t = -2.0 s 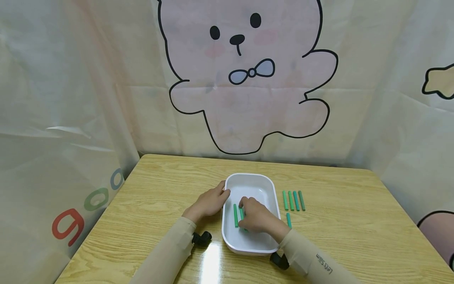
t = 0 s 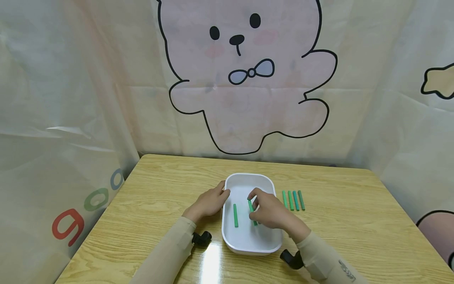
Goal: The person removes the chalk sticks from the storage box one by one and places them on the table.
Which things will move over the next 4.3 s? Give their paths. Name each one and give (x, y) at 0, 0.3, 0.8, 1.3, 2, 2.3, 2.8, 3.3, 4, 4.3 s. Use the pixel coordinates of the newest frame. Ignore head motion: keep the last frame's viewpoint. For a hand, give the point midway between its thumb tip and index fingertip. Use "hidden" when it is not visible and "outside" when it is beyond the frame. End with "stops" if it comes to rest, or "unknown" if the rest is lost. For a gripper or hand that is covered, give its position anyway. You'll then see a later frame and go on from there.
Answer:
green chalk stick: (253, 212) (256, 210) (264, 207) (271, 207) (285, 211) (288, 213) (292, 216) (293, 221) stops
right hand: (253, 211) (257, 207) (265, 203) (275, 203) (288, 207) (292, 209) (295, 213) (297, 218) stops

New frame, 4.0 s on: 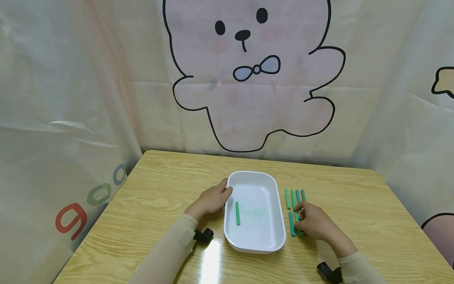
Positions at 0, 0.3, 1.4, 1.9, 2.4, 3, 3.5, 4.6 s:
right hand: (299, 220) (299, 220) (290, 206) (280, 202) (270, 203) (258, 207) (250, 208) (240, 209)

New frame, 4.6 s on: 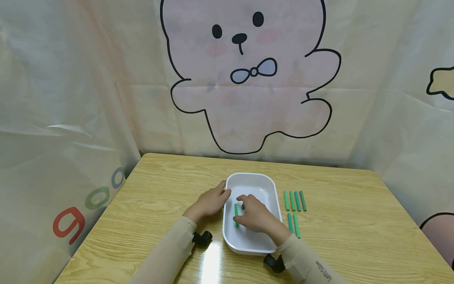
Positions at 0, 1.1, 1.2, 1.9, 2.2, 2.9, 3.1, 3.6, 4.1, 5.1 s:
green chalk stick: (236, 215) (239, 218) (239, 218) (243, 218) (244, 217) (253, 211) (256, 208) (263, 206) (272, 205) (292, 208)
right hand: (238, 211) (239, 217) (240, 218) (243, 216) (245, 215) (254, 208) (256, 206) (264, 203) (273, 201) (292, 204)

